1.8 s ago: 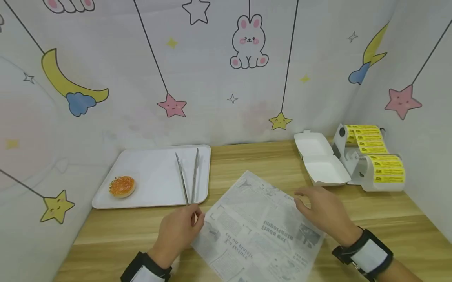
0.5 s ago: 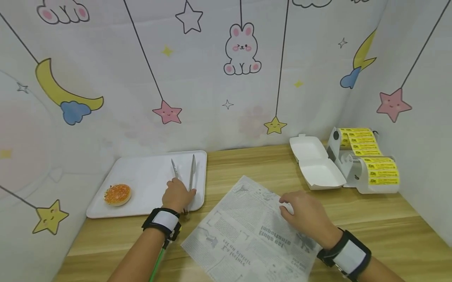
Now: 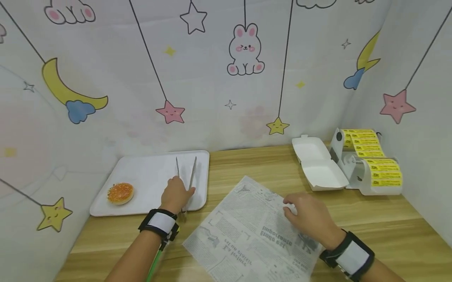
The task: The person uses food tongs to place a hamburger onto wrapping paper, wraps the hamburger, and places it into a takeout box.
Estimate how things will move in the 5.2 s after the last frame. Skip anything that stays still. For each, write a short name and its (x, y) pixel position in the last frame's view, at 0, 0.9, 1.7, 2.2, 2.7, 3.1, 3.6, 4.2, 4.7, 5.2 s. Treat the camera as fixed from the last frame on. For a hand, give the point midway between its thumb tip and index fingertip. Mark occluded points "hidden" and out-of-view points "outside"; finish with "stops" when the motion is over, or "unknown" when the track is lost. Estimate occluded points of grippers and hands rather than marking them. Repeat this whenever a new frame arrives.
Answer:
metal food tongs: (186, 182) (232, 187) (254, 188) (259, 188) (266, 172) (221, 167) (160, 188) (145, 196) (147, 195) (169, 190)
sesame-bun hamburger: (121, 193) (121, 193) (121, 193) (121, 193) (121, 193) (121, 193) (121, 193) (121, 193) (125, 190) (140, 183)
left hand: (184, 186) (225, 189) (243, 197) (241, 199) (186, 223) (168, 239) (168, 246) (170, 246) stops
right hand: (279, 205) (257, 190) (251, 183) (254, 185) (262, 174) (221, 171) (162, 191) (145, 196) (147, 198) (171, 190)

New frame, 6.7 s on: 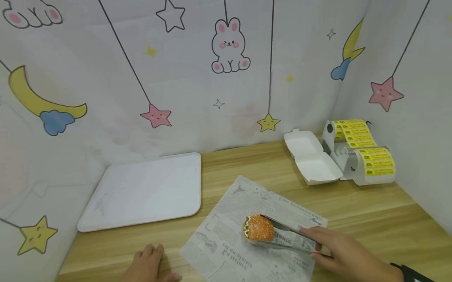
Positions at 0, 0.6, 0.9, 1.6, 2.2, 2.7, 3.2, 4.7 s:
metal food tongs: (290, 238) (291, 240) (297, 234) (230, 181) (198, 183) (196, 177) (196, 178) (190, 173)
right hand: (298, 242) (298, 243) (301, 235) (233, 181) (197, 181) (196, 177) (197, 180) (211, 169)

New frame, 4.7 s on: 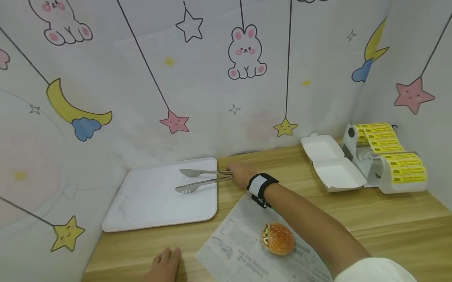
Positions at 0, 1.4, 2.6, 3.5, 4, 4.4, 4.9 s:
newsprint-patterned wrapping paper: (266, 244) (266, 244) (266, 244) (266, 244) (269, 243) (269, 243) (274, 254)
left hand: (183, 265) (185, 261) (224, 245) (253, 190) (254, 185) (259, 188) (269, 226)
right hand: (227, 174) (277, 195) (319, 241) stops

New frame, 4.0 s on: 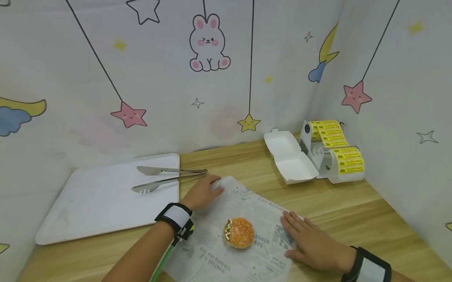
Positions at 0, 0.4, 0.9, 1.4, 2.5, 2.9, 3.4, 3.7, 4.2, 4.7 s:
newsprint-patterned wrapping paper: (232, 239) (232, 240) (237, 250) stops
left hand: (218, 181) (223, 185) (232, 223) (236, 236) (233, 238) stops

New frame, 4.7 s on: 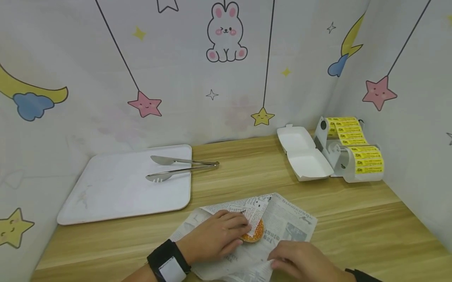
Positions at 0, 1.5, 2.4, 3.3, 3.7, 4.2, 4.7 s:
newsprint-patterned wrapping paper: (247, 245) (251, 234) (250, 234) (255, 233) stops
left hand: (243, 232) (241, 212) (241, 217) (248, 230) (247, 231) (247, 234) (248, 236)
right hand: (264, 262) (268, 224) (263, 220) (265, 218) (300, 204) (296, 216) (298, 207)

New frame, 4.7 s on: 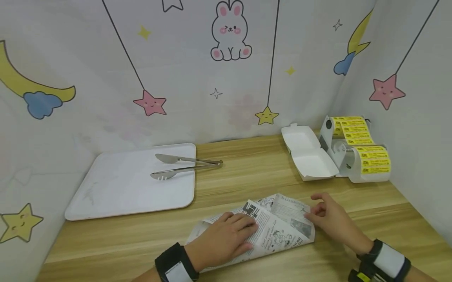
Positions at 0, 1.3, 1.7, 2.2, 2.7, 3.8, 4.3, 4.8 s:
right hand: (302, 206) (282, 209) (289, 207) (290, 221) (288, 222) (288, 214) (271, 215) (263, 225)

